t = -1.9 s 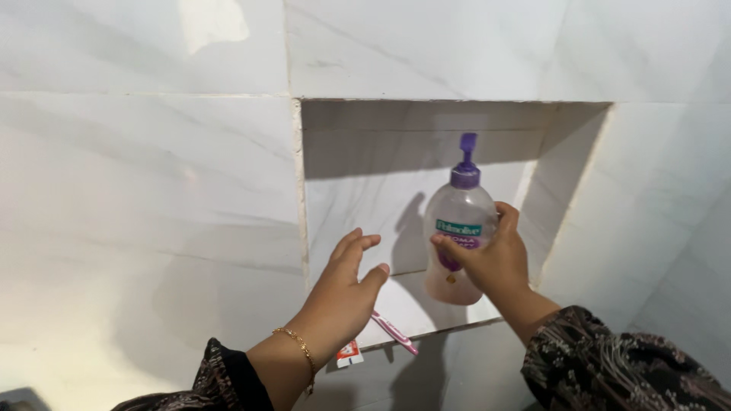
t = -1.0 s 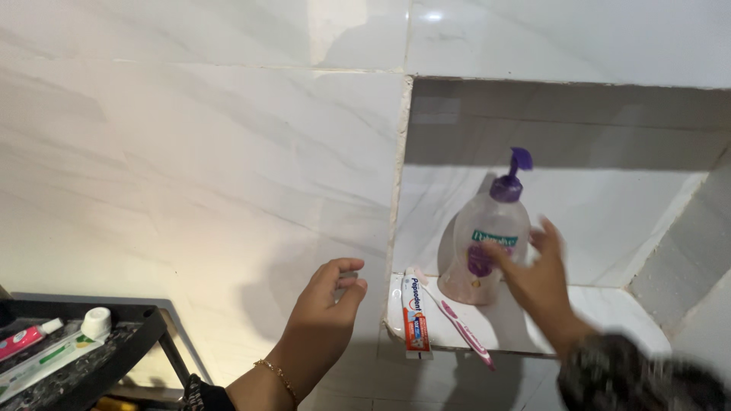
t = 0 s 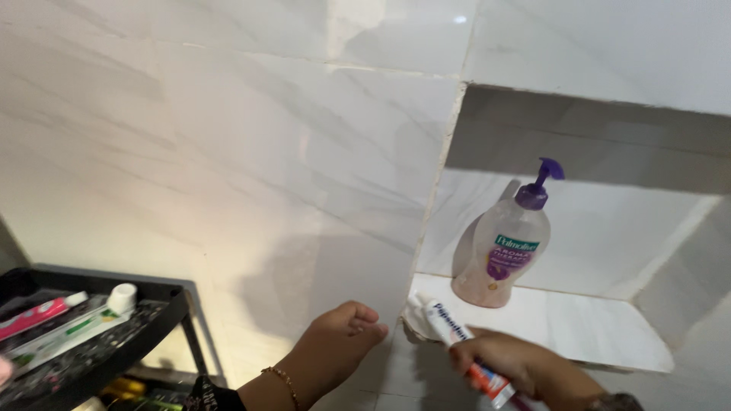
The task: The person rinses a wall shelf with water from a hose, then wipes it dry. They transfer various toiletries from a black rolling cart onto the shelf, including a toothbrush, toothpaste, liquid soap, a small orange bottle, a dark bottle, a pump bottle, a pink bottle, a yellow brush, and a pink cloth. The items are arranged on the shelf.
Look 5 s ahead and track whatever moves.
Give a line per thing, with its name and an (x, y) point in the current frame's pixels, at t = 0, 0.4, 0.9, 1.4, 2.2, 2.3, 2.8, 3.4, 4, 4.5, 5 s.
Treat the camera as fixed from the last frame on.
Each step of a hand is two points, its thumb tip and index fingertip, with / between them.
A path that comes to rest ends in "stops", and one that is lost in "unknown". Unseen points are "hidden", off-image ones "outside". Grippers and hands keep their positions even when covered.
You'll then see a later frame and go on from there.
Palmolive soap bottle with purple pump: (506, 245) (506, 245) (506, 245) (506, 245) (506, 245) (506, 245) (511, 269) (501, 258) (522, 231) (516, 216) (500, 259)
Pepsodent toothpaste and pink toothbrush: (466, 348) (292, 284) (72, 320) (105, 308) (47, 368) (39, 377) stops
pink cloth: outside outside outside (55, 383) (230, 218) (334, 240) (610, 320) (516, 323) (436, 336) (432, 342) (562, 318)
left hand: (386, 327)/(377, 324) (299, 259)/(284, 263) (39, 365)/(47, 354) (35, 399)/(27, 394) (183, 238)/(239, 277) (307, 267)/(338, 305) (517, 297)/(475, 232) (526, 276)/(483, 199) (557, 250)/(492, 164) (536, 258)/(497, 176) (520, 270)/(471, 211)
right hand: (456, 357)/(453, 342) (302, 307)/(296, 312) (135, 316)/(107, 304) (171, 308)/(127, 291) (225, 272)/(241, 220) (321, 281)/(333, 239) (587, 302)/(586, 325) (529, 357)/(526, 314) (447, 360)/(429, 335) (425, 343)/(421, 320) (548, 336)/(538, 310)

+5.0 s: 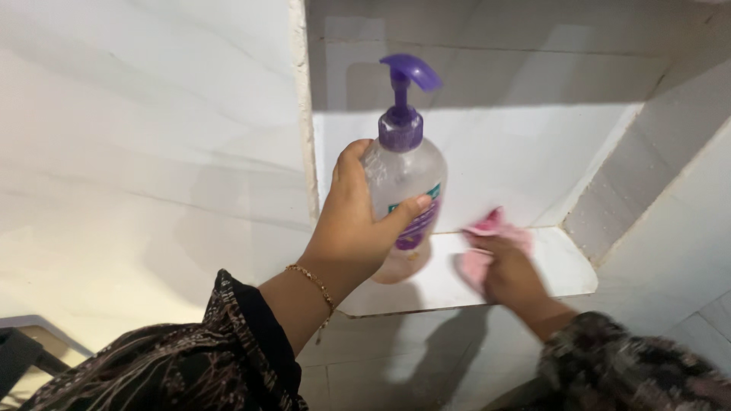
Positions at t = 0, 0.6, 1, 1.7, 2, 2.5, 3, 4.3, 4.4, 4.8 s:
Palmolive soap bottle with purple pump: (402, 192) (393, 202) (387, 201) (357, 183) stops
pink cloth: (491, 248) (528, 247) (556, 251) outside outside hidden outside hidden hidden hidden
left hand: (422, 201)/(369, 142) (410, 206)/(360, 151) (387, 217)/(355, 137) (324, 343)/(290, 273) outside/(99, 410) unknown
right hand: (478, 267)/(469, 243) (524, 265)/(520, 254) (553, 282)/(552, 270) (371, 386)/(381, 374) outside outside outside outside outside outside

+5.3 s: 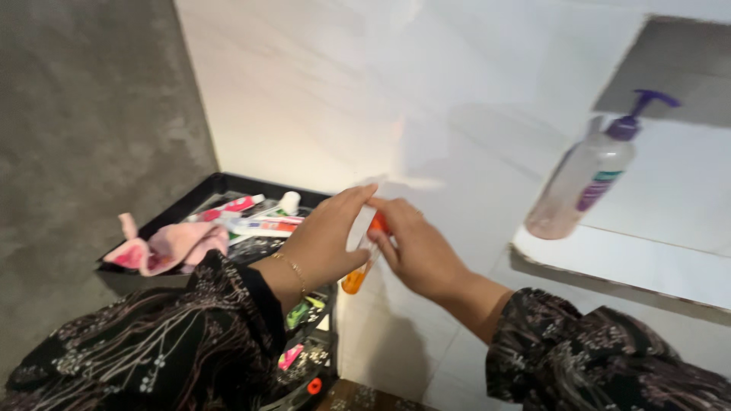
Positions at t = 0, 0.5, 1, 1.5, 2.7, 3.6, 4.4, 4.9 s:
small bottle with orange cap: (363, 253) (532, 241) (711, 224) outside (647, 243) (592, 236) (583, 224) (583, 224)
left hand: (367, 255)/(371, 186) (540, 265)/(521, 213) (713, 264)/(683, 216) outside (656, 207)/(639, 208) (515, 281)/(497, 281) (437, 288)/(417, 275) (257, 299)/(241, 244)
right hand: (372, 235)/(369, 201) (569, 189)/(568, 162) (679, 194)/(708, 165) outside (636, 267)/(635, 234) (561, 261)/(595, 238) (483, 267)/(498, 255) (287, 300)/(273, 244)

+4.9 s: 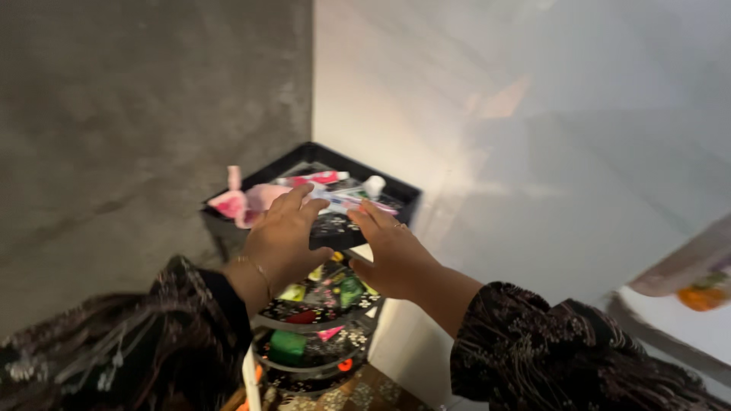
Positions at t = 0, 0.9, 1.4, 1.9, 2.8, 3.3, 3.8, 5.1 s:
dark bottle with green label: (348, 288) (348, 288) (348, 288) (325, 316) (329, 315) (347, 285) (433, 264) outside
left hand: (329, 254)/(326, 201) (229, 248)/(247, 229) (287, 282)/(311, 242) (323, 258)/(322, 236) (328, 238)/(338, 220) (339, 230)/(332, 201) (385, 209)/(369, 204) (662, 332)/(644, 318)
right hand: (354, 264)/(353, 209) (353, 290)/(342, 269) (335, 330)/(327, 285) (324, 317)/(324, 297) (334, 311)/(333, 306) (354, 291)/(358, 291) (449, 284)/(459, 281) (730, 333)/outside

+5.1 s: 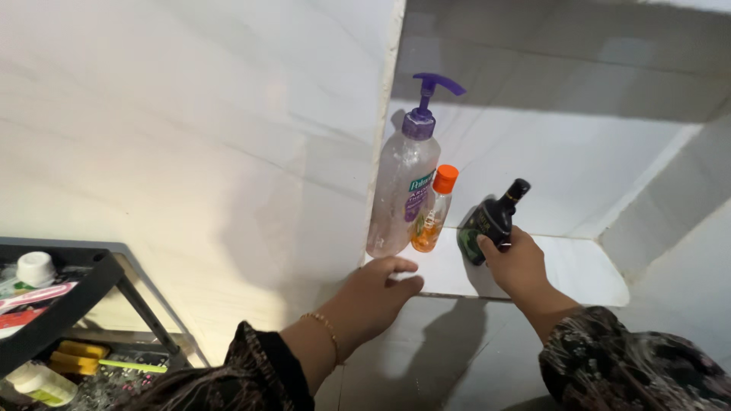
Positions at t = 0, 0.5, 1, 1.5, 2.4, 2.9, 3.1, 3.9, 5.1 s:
dark bottle with green label: (489, 226) (471, 222) (484, 209) stops
small white and green pump bottle: (40, 384) (40, 384) (40, 384) hidden hidden hidden hidden (76, 405) (415, 264)
left hand: (422, 283)/(414, 269) (389, 299)/(386, 295) (331, 308)/(332, 307) (95, 347)/(77, 325) outside/(54, 369) (21, 408)/(31, 357) (45, 376)/(49, 325) (30, 378)/(27, 345) (406, 289)/(417, 266)
right hand: (481, 239)/(493, 239) (453, 242)/(473, 245) (472, 249)/(502, 247) (175, 358)/(173, 334) outside/(44, 394) (93, 379)/(85, 361) (90, 377)/(85, 362) (101, 377)/(88, 377) (398, 251)/(402, 246)

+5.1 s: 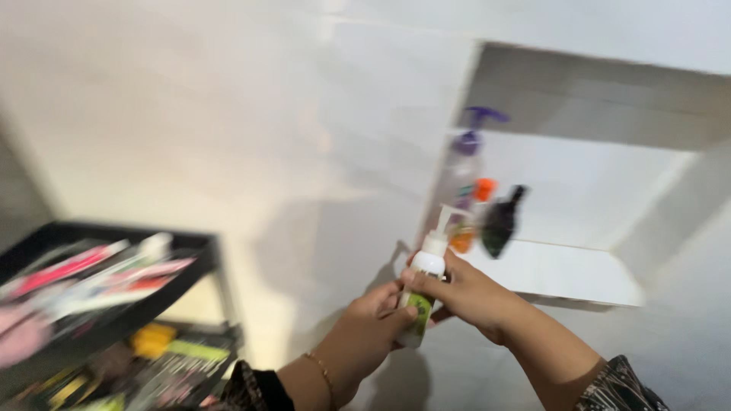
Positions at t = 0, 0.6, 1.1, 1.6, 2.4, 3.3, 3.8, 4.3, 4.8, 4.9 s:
small white and green pump bottle: (421, 285) (580, 234) (532, 251) (511, 236) hidden hidden hidden hidden hidden hidden
left hand: (413, 310)/(422, 288) (480, 298)/(470, 291) (448, 329)/(442, 338) (356, 316)/(355, 319) outside outside outside outside outside outside
right hand: (406, 272)/(407, 267) (558, 232)/(591, 221) (517, 264)/(537, 246) (527, 279)/(547, 282) outside outside outside outside outside outside

